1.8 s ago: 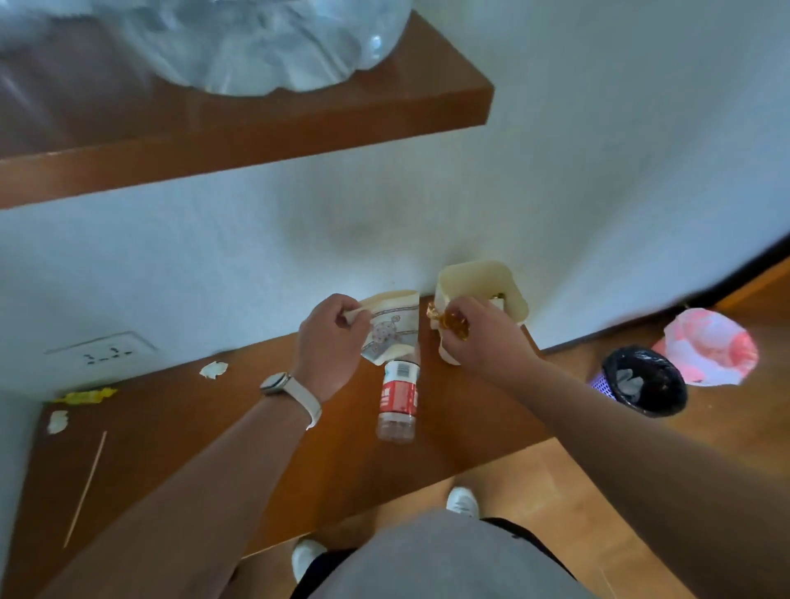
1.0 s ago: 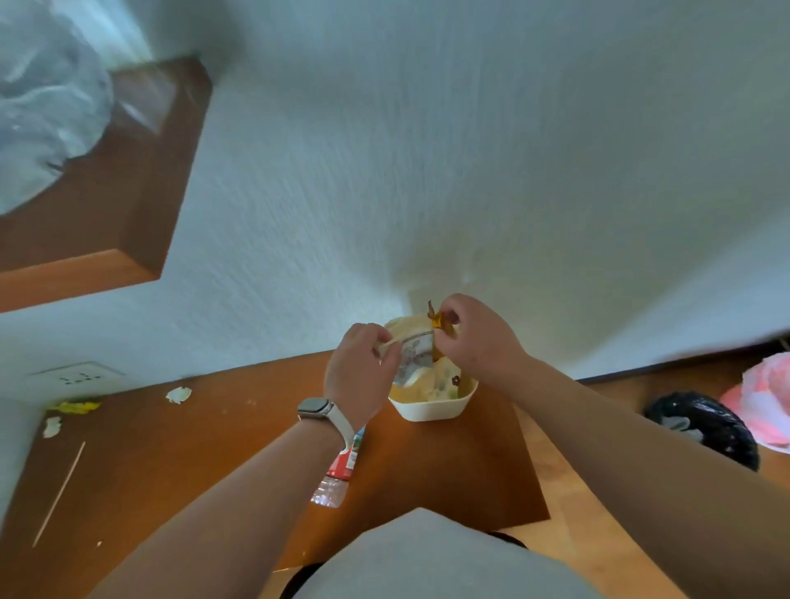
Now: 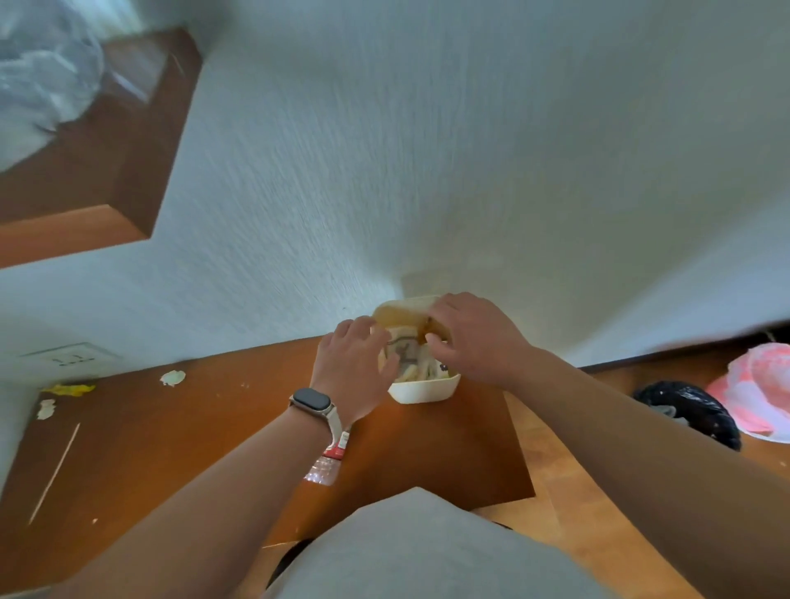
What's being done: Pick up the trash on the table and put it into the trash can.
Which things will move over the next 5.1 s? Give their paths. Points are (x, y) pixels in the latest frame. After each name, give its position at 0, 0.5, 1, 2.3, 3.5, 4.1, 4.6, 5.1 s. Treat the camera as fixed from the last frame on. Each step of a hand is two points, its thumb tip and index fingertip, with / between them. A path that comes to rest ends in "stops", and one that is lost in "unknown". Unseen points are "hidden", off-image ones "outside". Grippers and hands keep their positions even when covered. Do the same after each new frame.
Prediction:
thin wooden stick: (54, 473) (54, 473) (54, 473) (64, 456) (60, 443) (216, 382) (344, 289) hidden
crumpled white tissue: (173, 378) (173, 378) (173, 378) (167, 390) (171, 446) (282, 394) (411, 319) (441, 360)
left hand: (397, 349)/(390, 336) (255, 428)/(250, 393) (38, 536)/(39, 494) (42, 484)/(41, 486) (43, 480)/(46, 474) (204, 406)/(206, 406) (360, 324)/(359, 320) (403, 352)/(402, 343)
right hand: (432, 334)/(435, 325) (323, 393)/(320, 361) (136, 481)/(148, 434) (159, 410)/(156, 387) (141, 460)/(151, 446) (267, 404)/(273, 395) (415, 325)/(411, 319) (440, 362)/(443, 361)

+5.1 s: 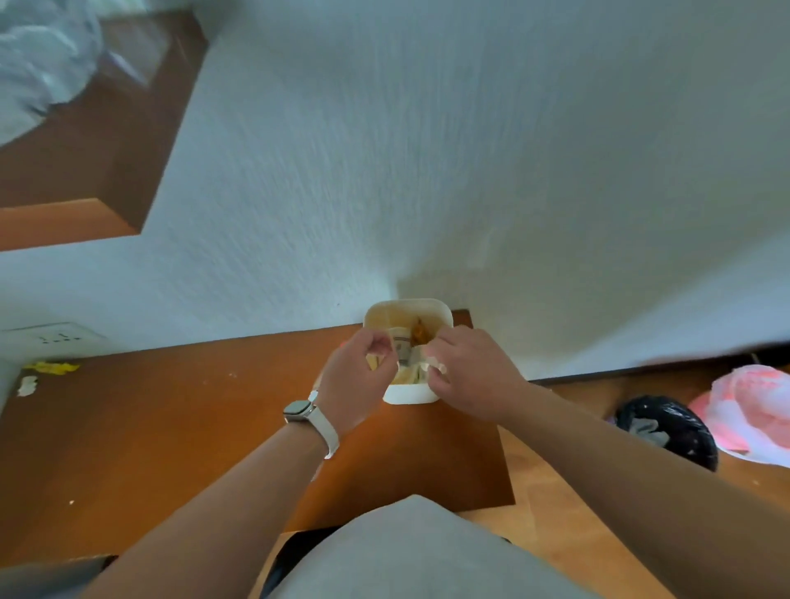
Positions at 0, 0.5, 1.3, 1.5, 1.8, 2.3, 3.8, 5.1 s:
small white paper scrap: (27, 385) (27, 385) (27, 385) (27, 385) (27, 385) (27, 385) outside (116, 421)
yellow candy wrapper: (52, 367) (52, 367) (52, 367) (52, 367) (52, 367) (52, 367) (31, 394) (203, 398)
left hand: (396, 355)/(396, 346) (337, 383)/(334, 363) (23, 496)/(17, 450) outside outside outside outside (82, 438)/(100, 426)
right hand: (433, 367)/(435, 366) (385, 376)/(386, 362) (118, 465)/(132, 422) (25, 497)/(42, 447) outside outside/(11, 397) (20, 398)/(13, 387) (188, 424)/(193, 399)

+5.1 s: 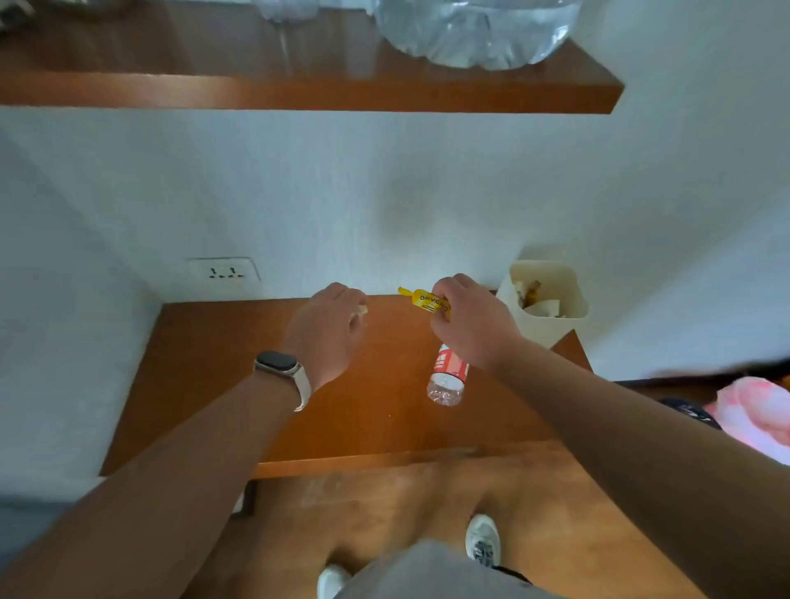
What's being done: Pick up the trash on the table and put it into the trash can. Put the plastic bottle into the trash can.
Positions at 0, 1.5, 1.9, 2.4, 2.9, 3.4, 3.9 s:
plastic bottle with red label: (451, 367) (451, 367) (463, 349) (465, 327) (512, 266) (567, 238) (557, 244)
small white paper scrap: (360, 310) (516, 288) hidden hidden hidden hidden hidden
yellow candy wrapper: (426, 300) (554, 315) stops
left hand: (356, 311)/(364, 305) (527, 287)/(521, 279) (480, 326)/(462, 314) (488, 317)/(465, 313) (533, 250)/(510, 252) (597, 240)/(569, 221) (586, 253)/(563, 227)
right hand: (440, 307)/(434, 293) (571, 281)/(565, 277) (531, 291)/(530, 291) (525, 290)/(520, 279) (549, 273)/(539, 278) (588, 262)/(580, 269) (589, 246)/(584, 255)

